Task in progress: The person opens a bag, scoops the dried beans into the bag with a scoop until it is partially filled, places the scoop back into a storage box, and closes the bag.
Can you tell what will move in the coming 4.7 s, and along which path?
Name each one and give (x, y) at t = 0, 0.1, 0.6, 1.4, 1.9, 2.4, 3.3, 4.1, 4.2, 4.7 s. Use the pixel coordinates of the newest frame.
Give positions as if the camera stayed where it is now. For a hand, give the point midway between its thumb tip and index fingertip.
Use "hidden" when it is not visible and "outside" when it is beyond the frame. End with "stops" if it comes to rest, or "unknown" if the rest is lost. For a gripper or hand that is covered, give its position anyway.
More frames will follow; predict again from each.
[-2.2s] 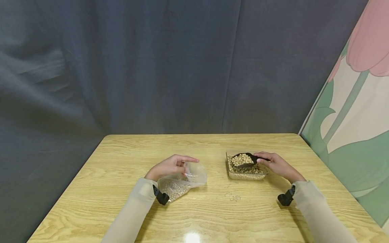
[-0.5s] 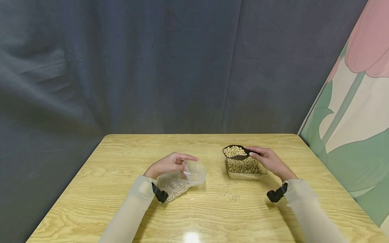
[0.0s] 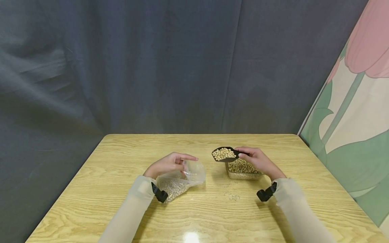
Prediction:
black plastic scoop: (227, 155) (224, 155) (214, 159) (208, 162) stops
right hand: (241, 151) (239, 152) (229, 154) (221, 157) stops

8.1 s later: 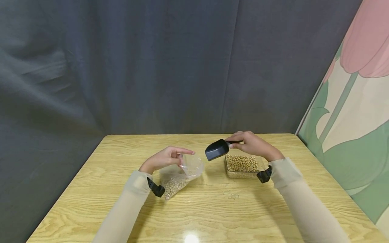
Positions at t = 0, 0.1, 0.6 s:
black plastic scoop: (218, 149) (222, 149) (239, 148)
right hand: (232, 145) (236, 144) (252, 144)

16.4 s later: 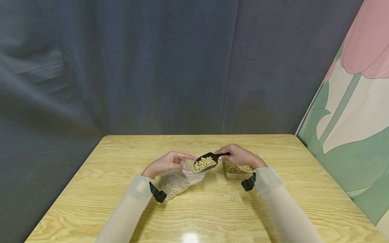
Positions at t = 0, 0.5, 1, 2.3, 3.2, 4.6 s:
black plastic scoop: (207, 162) (207, 162) (206, 162) (206, 161) (213, 157) (236, 152)
right hand: (220, 157) (220, 156) (219, 156) (219, 155) (226, 152) (250, 149)

